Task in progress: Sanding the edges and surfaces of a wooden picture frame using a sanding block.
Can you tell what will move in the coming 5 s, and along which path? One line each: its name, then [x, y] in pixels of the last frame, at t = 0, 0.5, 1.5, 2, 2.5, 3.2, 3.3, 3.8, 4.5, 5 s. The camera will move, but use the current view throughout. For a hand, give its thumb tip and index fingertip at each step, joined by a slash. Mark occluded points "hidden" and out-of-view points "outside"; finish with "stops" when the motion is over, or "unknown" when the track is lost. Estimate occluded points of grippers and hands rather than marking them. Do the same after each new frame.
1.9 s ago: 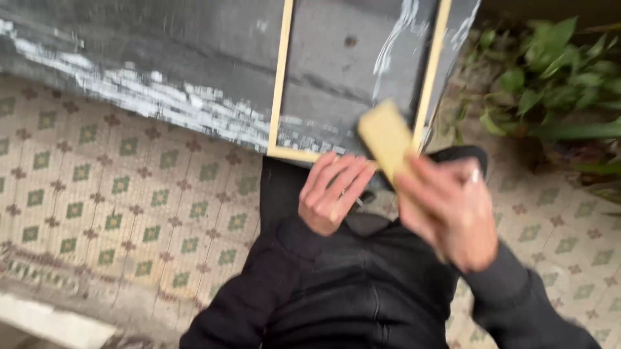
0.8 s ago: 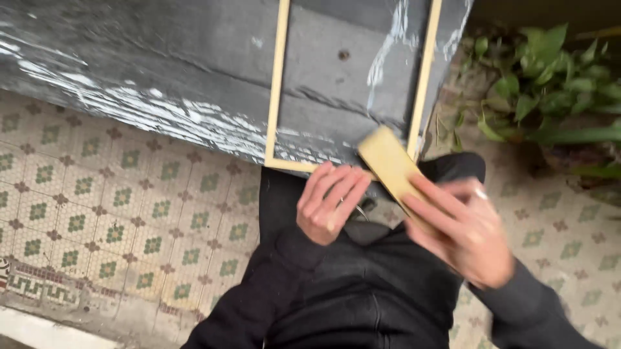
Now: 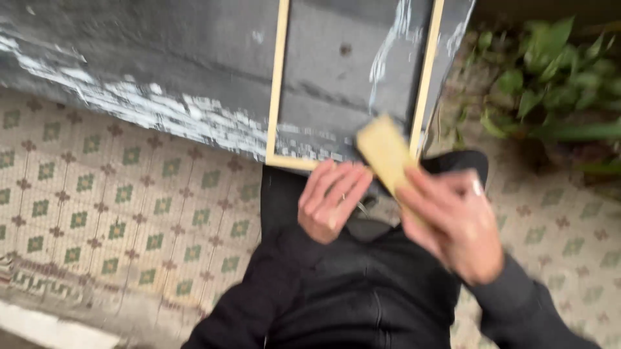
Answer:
light wooden picture frame: [354, 64] [358, 63] [362, 67] [364, 66] [354, 67] [350, 62] [345, 65] [348, 93] [344, 98] [349, 104]
yellow sanding block: [408, 182] [419, 171] [445, 165] [449, 171] [477, 207] [507, 214] [510, 211] [499, 255] [410, 170] [408, 178]
left hand: [355, 192]/[370, 173] [357, 191]/[371, 173] [359, 191]/[372, 173] [360, 190]/[372, 174] [361, 193]/[367, 179] [391, 202]/[398, 180] [390, 203]/[401, 179] [379, 209]/[384, 195] [381, 35]/outside [386, 34]/outside
right hand: [424, 214]/[413, 180] [426, 204]/[423, 173] [440, 207]/[436, 174] [441, 212]/[438, 176] [458, 248]/[474, 214] [536, 218]/[522, 195] [526, 216]/[527, 189] [507, 261]/[528, 230] [401, 163]/[411, 122] [400, 145]/[413, 106]

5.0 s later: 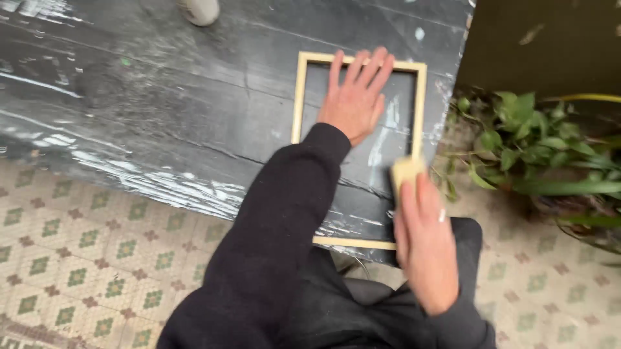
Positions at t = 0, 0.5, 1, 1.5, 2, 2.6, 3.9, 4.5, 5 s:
light wooden picture frame: [353, 149] [358, 150] [360, 141] [363, 139] [361, 134] [357, 136] [358, 140] [356, 132] [361, 134]
yellow sanding block: [413, 213] [438, 112] [434, 182] [433, 181] [443, 97] [423, 229] [432, 122] [427, 210] [432, 205]
left hand: [381, 90]/[391, 46] [387, 94]/[396, 51] [385, 90]/[397, 47] [387, 86]/[397, 42] [392, 80]/[401, 41] [385, 82]/[394, 41] stops
right hand: [403, 184]/[411, 150] [418, 133]/[430, 98] [418, 174]/[429, 142] [414, 169]/[422, 135] [424, 125]/[435, 95] [407, 218]/[414, 187] [419, 147]/[425, 118] [413, 202]/[422, 169] [410, 200]/[420, 169]

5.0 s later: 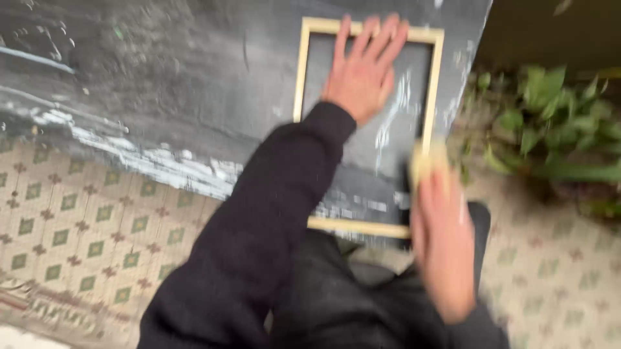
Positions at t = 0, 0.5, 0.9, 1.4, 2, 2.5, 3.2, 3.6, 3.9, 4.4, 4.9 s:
light wooden picture frame: [361, 126] [350, 137] [341, 135] [335, 115] [327, 139] [327, 143] [328, 145] [329, 139] [335, 146] [323, 151] [329, 142]
yellow sanding block: [434, 199] [433, 114] [424, 111] [448, 39] [473, 180] [439, 235] [439, 223] [453, 144] [451, 168] [438, 235] [454, 146]
left hand: [386, 74]/[399, 25] [378, 73]/[392, 20] [369, 73]/[379, 25] [343, 54]/[368, 21] [267, 120]/[250, 69] [382, 98]/[410, 79] [386, 99]/[412, 79] [389, 101]/[415, 82] [387, 102]/[416, 83] [385, 102]/[410, 84] [388, 101]/[415, 84]
right hand: [411, 194]/[422, 161] [416, 137]/[425, 97] [407, 136]/[414, 97] [425, 71]/[443, 28] [449, 181]/[469, 143] [420, 217]/[428, 181] [428, 208]/[429, 170] [432, 185]/[440, 148] [434, 198]/[437, 162] [426, 220]/[429, 187] [435, 176]/[439, 142]

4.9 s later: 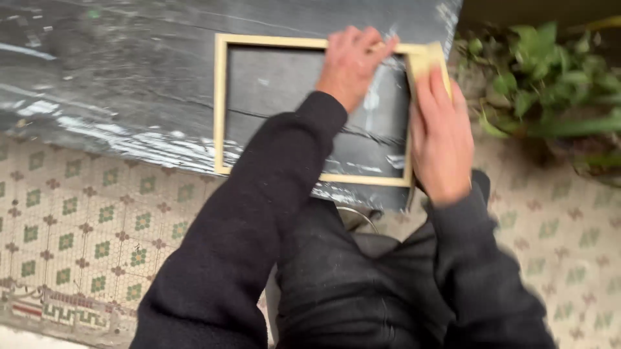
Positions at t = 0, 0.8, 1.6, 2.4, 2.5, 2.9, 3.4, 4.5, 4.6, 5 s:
light wooden picture frame: [315, 109] [313, 110] [312, 120] [307, 114] [302, 117] [307, 120] [319, 114] [341, 108] [342, 112] [349, 107]
yellow sanding block: [435, 99] [426, 158] [425, 165] [427, 124] [421, 194] [420, 189] [499, 152] [410, 171] [408, 194] [414, 178]
left hand: [372, 62]/[396, 42] [372, 59]/[399, 34] [364, 69]/[387, 46] [365, 69]/[387, 46] [364, 65]/[385, 42] [359, 68]/[383, 45] [313, 39]/[325, 18] [370, 49]/[391, 2] [369, 49]/[392, 3] [374, 47]/outside
right hand: [418, 131]/[420, 96] [415, 163]/[415, 122] [406, 165]/[407, 128] [408, 154]/[411, 117] [405, 187]/[404, 150] [403, 174]/[405, 140] [482, 160]/[504, 126] [396, 165]/[401, 129] [395, 177]/[397, 140] [400, 169]/[402, 135]

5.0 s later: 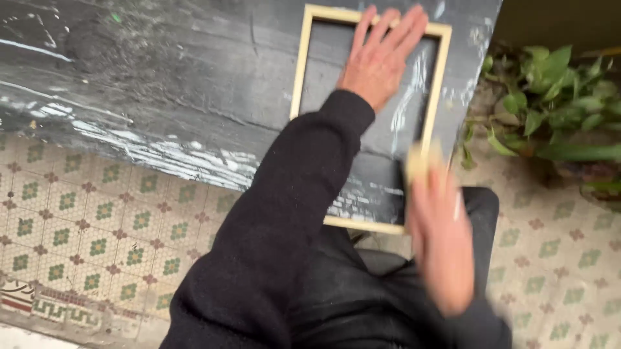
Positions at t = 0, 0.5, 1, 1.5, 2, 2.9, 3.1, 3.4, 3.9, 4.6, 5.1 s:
yellow sanding block: [430, 199] [445, 113] [459, 73] [438, 153] [424, 229] [427, 195] [450, 105] [449, 121] [464, 80] [441, 143] [456, 83]
left hand: [392, 59]/[421, 12] [395, 56]/[424, 11] [393, 52]/[422, 8] [390, 54]/[422, 12] [386, 55]/[420, 11] [377, 64]/[416, 19] [385, 56]/[421, 14] [393, 59]/[425, 20] [389, 57]/[422, 14] [390, 60]/[421, 19] [385, 63]/[417, 23]
right hand: [416, 189]/[421, 154] [427, 141]/[431, 101] [431, 105]/[441, 69] [421, 157]/[433, 120] [410, 220]/[417, 180] [415, 186]/[419, 149] [432, 135]/[443, 98] [431, 141]/[440, 104] [433, 111]/[441, 70] [424, 158]/[431, 118] [431, 113]/[443, 72]

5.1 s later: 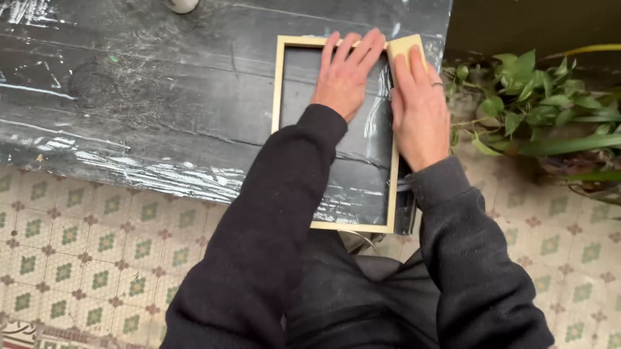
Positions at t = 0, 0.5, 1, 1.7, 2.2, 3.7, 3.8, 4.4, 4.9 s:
light wooden picture frame: [335, 133] [334, 131] [332, 128] [332, 125] [322, 151] [308, 137] [307, 127] [309, 136] [308, 133]
yellow sanding block: [413, 83] [407, 146] [398, 226] [431, 71] [499, 244] [414, 209] [412, 128] [415, 219] [412, 135]
left hand: [356, 72]/[378, 34] [355, 73]/[379, 33] [357, 67]/[379, 30] [353, 69]/[376, 28] [324, 67]/[336, 44] [367, 100]/[377, 56] [368, 101]/[379, 57] [369, 106]/[381, 60] [368, 107]/[378, 62]
right hand: [396, 112]/[400, 74] [393, 151]/[396, 111] [384, 212]/[386, 177] [416, 90]/[421, 51] [490, 254]/[506, 237] [397, 191]/[396, 152] [398, 156]/[398, 120] [400, 212]/[399, 177] [400, 164]/[400, 124]

